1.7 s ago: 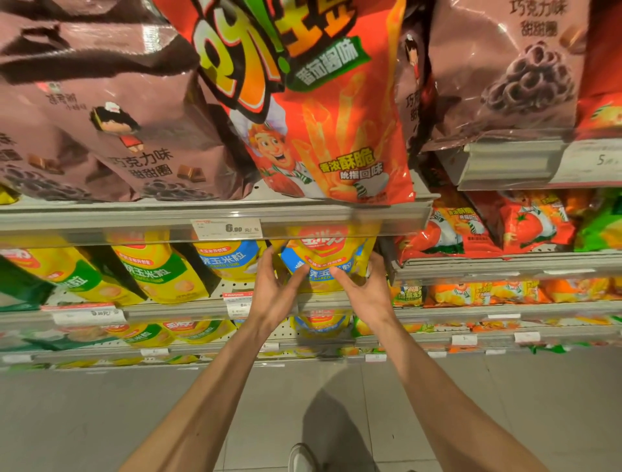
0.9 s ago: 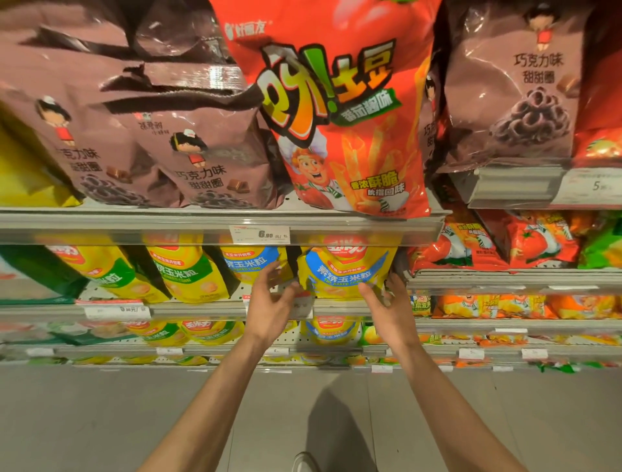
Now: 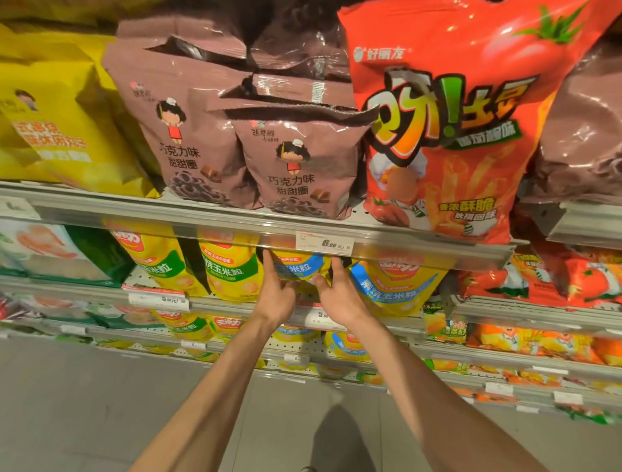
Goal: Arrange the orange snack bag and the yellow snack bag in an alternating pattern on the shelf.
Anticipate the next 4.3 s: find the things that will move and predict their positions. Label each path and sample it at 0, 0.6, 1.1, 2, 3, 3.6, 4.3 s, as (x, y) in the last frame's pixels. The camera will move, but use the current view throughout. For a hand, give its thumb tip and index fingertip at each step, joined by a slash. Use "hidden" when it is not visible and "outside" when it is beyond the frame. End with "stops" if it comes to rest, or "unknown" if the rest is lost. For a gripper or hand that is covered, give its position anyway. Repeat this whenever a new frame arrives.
yellow and blue corn kernel bag: (300, 267) (303, 269) (311, 275) stops
red tomato potato stick bag: (452, 122) (452, 122) (452, 122) (449, 131) (548, 160) (621, 148) (588, 114)
brown chocolate ring snack bag: (585, 131) (585, 131) (585, 131) (585, 131) (585, 131) (585, 131) (618, 112)
left hand: (291, 286)/(267, 249) (289, 293)/(276, 256) (324, 309)/(320, 289) (426, 205)/(395, 139) (535, 218)/(458, 162) (585, 218)/(537, 159) (552, 164)/(489, 118)
right hand: (316, 271)/(325, 250) (319, 285)/(335, 254) (423, 312)/(410, 310) (492, 182)/(516, 131) outside/(594, 190) outside outside

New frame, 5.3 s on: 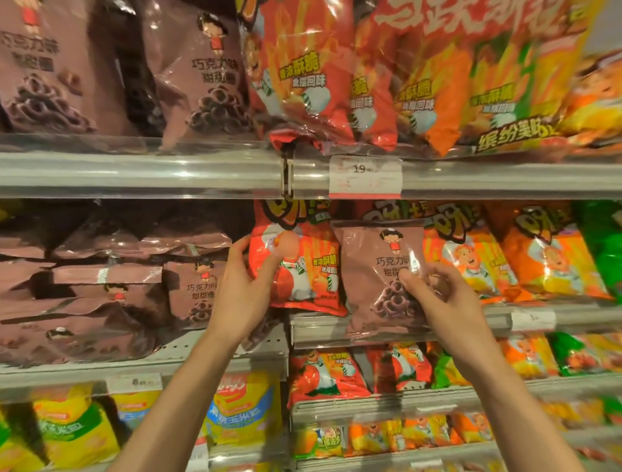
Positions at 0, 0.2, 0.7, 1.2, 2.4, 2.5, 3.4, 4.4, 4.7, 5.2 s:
brown chocolate ring snack bag: (384, 275) (387, 277) (384, 281) (279, 310) (199, 307) (200, 307) (192, 307) (195, 301) (193, 306) (193, 306)
brown chocolate ring snack bag: (73, 336) (73, 336) (73, 336) (73, 336) (104, 307) (106, 308) (91, 308) (101, 308) stops
left hand: (283, 245)/(256, 234) (292, 250)/(267, 236) (298, 283)/(277, 251) (166, 333)/(168, 316) (114, 325)/(97, 279) (116, 324)/(97, 278) (162, 324)/(149, 273) (167, 312)/(162, 267) (149, 324)/(142, 280) (135, 378)/(128, 353)
right hand: (403, 275)/(415, 263) (406, 273)/(419, 261) (402, 283)/(413, 269) (292, 320)/(311, 296) (191, 324)/(218, 296) (194, 325)/(218, 297) (196, 316)/(221, 294) (197, 323)/(206, 280) (203, 334)/(216, 298) (229, 363)/(226, 355)

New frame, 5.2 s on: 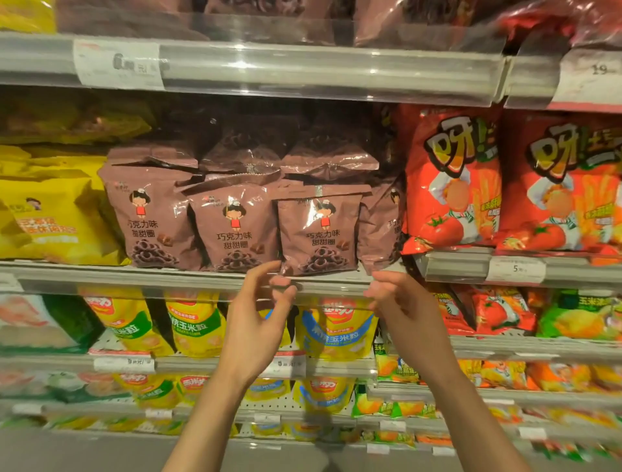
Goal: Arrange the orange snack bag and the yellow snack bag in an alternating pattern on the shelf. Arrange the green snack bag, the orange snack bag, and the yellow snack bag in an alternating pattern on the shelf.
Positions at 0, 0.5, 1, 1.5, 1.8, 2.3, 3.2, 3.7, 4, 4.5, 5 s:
green and white corn chip bag: (578, 313) (578, 313) (578, 313) (578, 313) (578, 313) (577, 314) (582, 334) (559, 390) (519, 406) (464, 421) (432, 406)
left hand: (290, 288)/(283, 265) (371, 340)/(366, 327) (513, 366)/(512, 356) (544, 336)/(545, 329) (542, 336)/(549, 331) outside/(576, 297) outside/(563, 312) (589, 396)/(555, 373) (542, 426)/(514, 401) (481, 458)/(450, 415) (453, 423)/(417, 401)
right hand: (375, 285)/(369, 278) (487, 351)/(474, 349) outside outside outside outside/(608, 318) outside/(609, 321) (611, 409)/(579, 386) (556, 426)/(535, 408) (493, 432)/(477, 426) (478, 369)/(473, 369)

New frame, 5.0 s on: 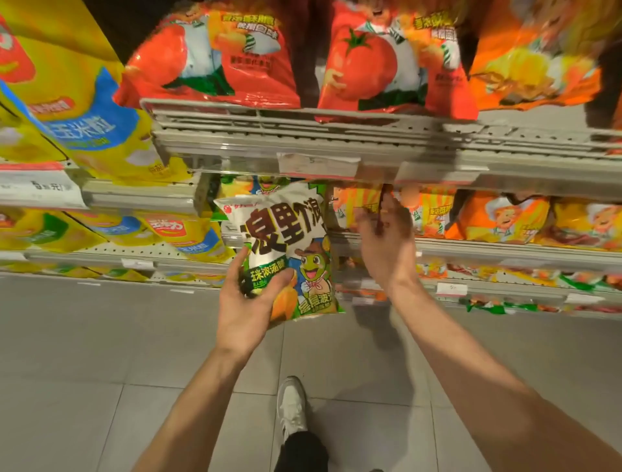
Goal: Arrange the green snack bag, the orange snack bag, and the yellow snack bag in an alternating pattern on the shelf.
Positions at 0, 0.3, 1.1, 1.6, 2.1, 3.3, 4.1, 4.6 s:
green and white corn chip bag: (282, 253) (270, 248) (256, 248) (329, 222) (338, 203) (318, 213) stops
orange potato stick bag: (356, 206) (344, 205) (368, 228) (451, 255) (443, 244) outside outside outside
left hand: (290, 274)/(257, 245) (274, 263)/(245, 237) (252, 268)/(233, 242) (331, 219)/(304, 201) (357, 212)/(321, 183) (563, 381)/(539, 327) outside (608, 43)/outside
right hand: (356, 202)/(366, 209) (346, 189)/(368, 191) (385, 226)/(392, 216) (453, 271)/(458, 264) (449, 257)/(455, 251) outside outside outside

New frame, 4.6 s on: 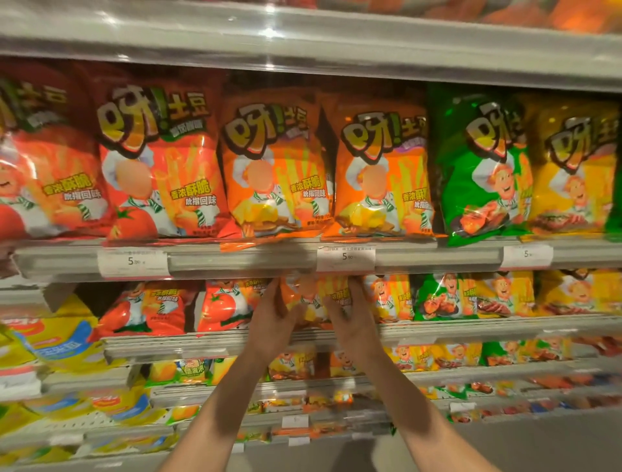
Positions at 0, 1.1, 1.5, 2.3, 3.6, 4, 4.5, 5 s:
orange potato stick bag: (316, 295) (312, 297) (303, 302) stops
green potato stick bag: (445, 296) (445, 296) (445, 296) (445, 296) (459, 294) (469, 303) (498, 321) (582, 323)
left hand: (305, 303)/(287, 274) (296, 317)/(284, 283) (286, 321)/(282, 298) (441, 345)/(457, 340) (453, 284)/(451, 283) (462, 304)/(439, 286) (488, 304)/(481, 298) (601, 312)/(546, 288)
right hand: (326, 295)/(339, 276) (323, 307)/(334, 285) (345, 322)/(346, 313) (538, 356)/(529, 356) (485, 297)/(476, 296) (488, 292)/(483, 289) (527, 327)/(515, 314) (610, 323)/(589, 318)

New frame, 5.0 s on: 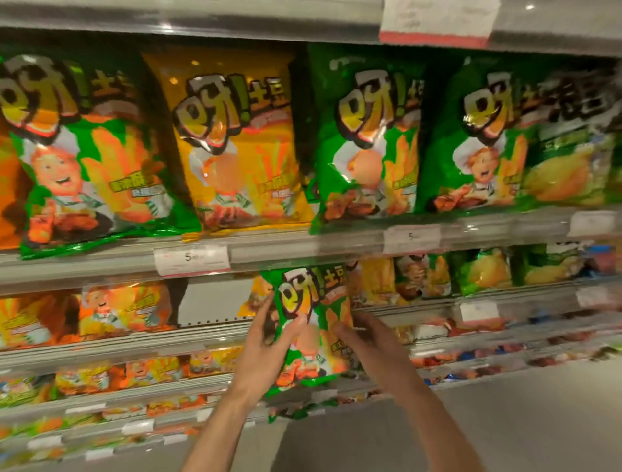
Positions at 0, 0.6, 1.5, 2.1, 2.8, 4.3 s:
green potato stick bag: (311, 326) (314, 313) (301, 318) (340, 305) (346, 287) (351, 280)
yellow potato stick bag: (374, 282) (374, 282) (364, 284) (418, 300) (420, 301) (415, 309)
left hand: (305, 317)/(279, 288) (307, 315)/(277, 286) (283, 317)/(271, 290) (326, 299)/(309, 275) (353, 291)/(306, 261) (379, 307)/(369, 297)
right hand: (337, 324)/(336, 316) (385, 283)/(387, 278) (386, 273)/(388, 268) (447, 311)/(443, 298) (447, 316)/(449, 307) (439, 332)/(437, 314)

